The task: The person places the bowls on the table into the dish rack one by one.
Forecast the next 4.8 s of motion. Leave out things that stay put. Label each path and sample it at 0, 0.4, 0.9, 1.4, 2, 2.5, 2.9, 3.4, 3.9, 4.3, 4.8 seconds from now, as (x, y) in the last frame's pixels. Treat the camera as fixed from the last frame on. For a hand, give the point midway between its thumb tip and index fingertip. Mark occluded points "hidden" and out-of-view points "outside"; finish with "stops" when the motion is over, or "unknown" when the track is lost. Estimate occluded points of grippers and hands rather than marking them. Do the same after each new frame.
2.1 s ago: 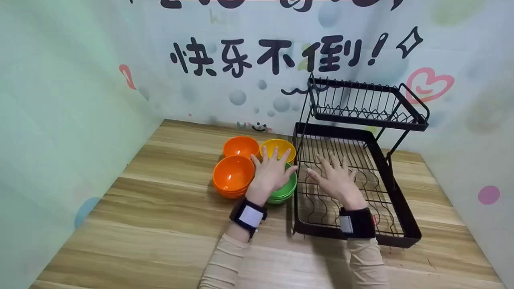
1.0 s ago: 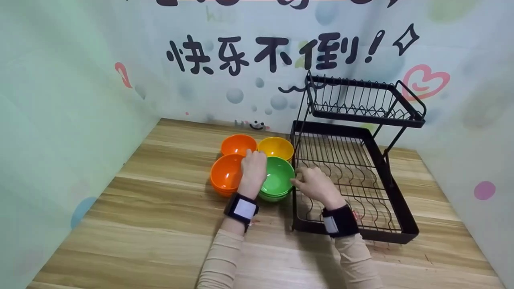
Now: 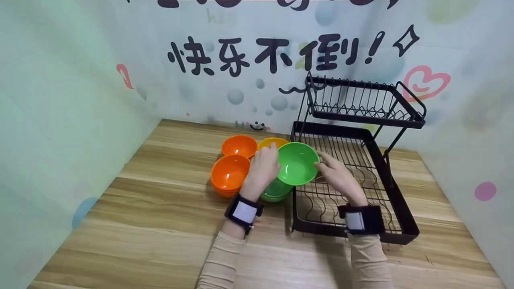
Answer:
green plastic bowl: (296, 164) (307, 163) (312, 162) (321, 152) (323, 150) (324, 149) (320, 153) (319, 156) (317, 159) stops
left hand: (272, 151) (284, 150) (291, 155) (296, 174) stops
right hand: (312, 150) (320, 145) (322, 142) (331, 136) (329, 137) (326, 135) (323, 138) (319, 141) stops

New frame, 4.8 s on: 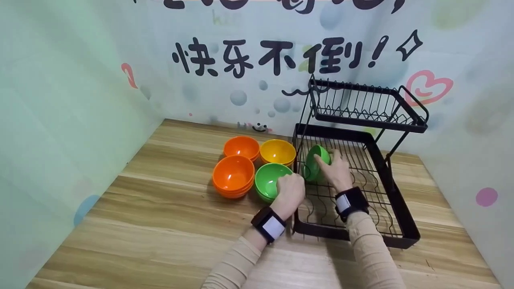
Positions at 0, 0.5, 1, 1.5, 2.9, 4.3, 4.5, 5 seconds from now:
green plastic bowl: (271, 179) (271, 179) (271, 179) (271, 179) (274, 178) (283, 166) (289, 160) (306, 156)
left hand: (297, 177) (297, 177) (297, 177) (296, 179) (289, 183) (297, 172) (300, 170) (309, 171)

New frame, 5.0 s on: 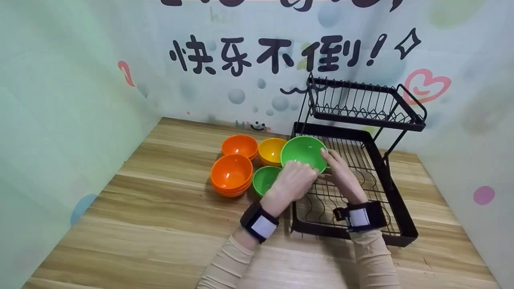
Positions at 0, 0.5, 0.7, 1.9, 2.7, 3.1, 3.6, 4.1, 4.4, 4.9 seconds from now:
green plastic bowl: (304, 155) (310, 154) (312, 154) (347, 145) (351, 147) (349, 149) (345, 153) (340, 157) (339, 158) (334, 161)
left hand: (308, 170) (313, 168) (316, 167) (297, 170) (294, 181) stops
right hand: (318, 144) (323, 143) (323, 143) (360, 136) (363, 138) (360, 138) (352, 140) (344, 143) (341, 144) (336, 147)

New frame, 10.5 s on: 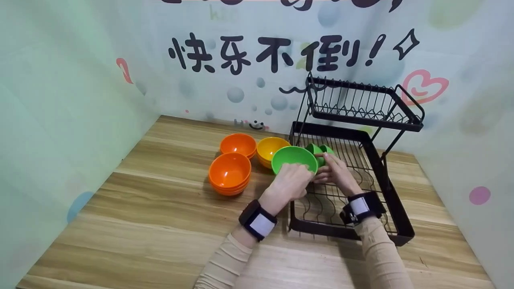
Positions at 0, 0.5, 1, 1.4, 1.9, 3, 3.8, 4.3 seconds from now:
green plastic bowl: (295, 162) (305, 161) (309, 162) (313, 161) (317, 159) (337, 149) (349, 146) (356, 148)
left hand: (304, 176) (312, 178) (315, 178) (313, 174) (313, 169) (296, 182) (292, 187) (292, 187)
right hand: (318, 149) (320, 146) (322, 147) (324, 146) (330, 144) (354, 139) (366, 140) (369, 142)

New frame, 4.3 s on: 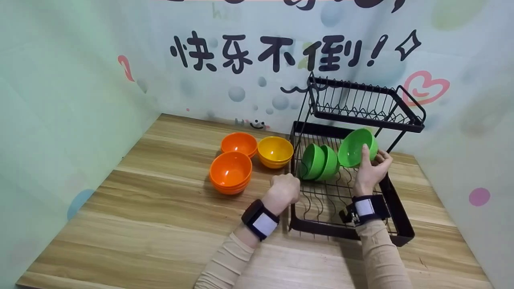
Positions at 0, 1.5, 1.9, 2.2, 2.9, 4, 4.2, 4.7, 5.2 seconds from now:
green plastic bowl: (357, 148) (351, 157) (348, 159) (347, 160) (344, 162) (340, 164) stops
right hand: (370, 142) (355, 147) (352, 149) (351, 149) (349, 150) (343, 152) (342, 152) (341, 151) (337, 147)

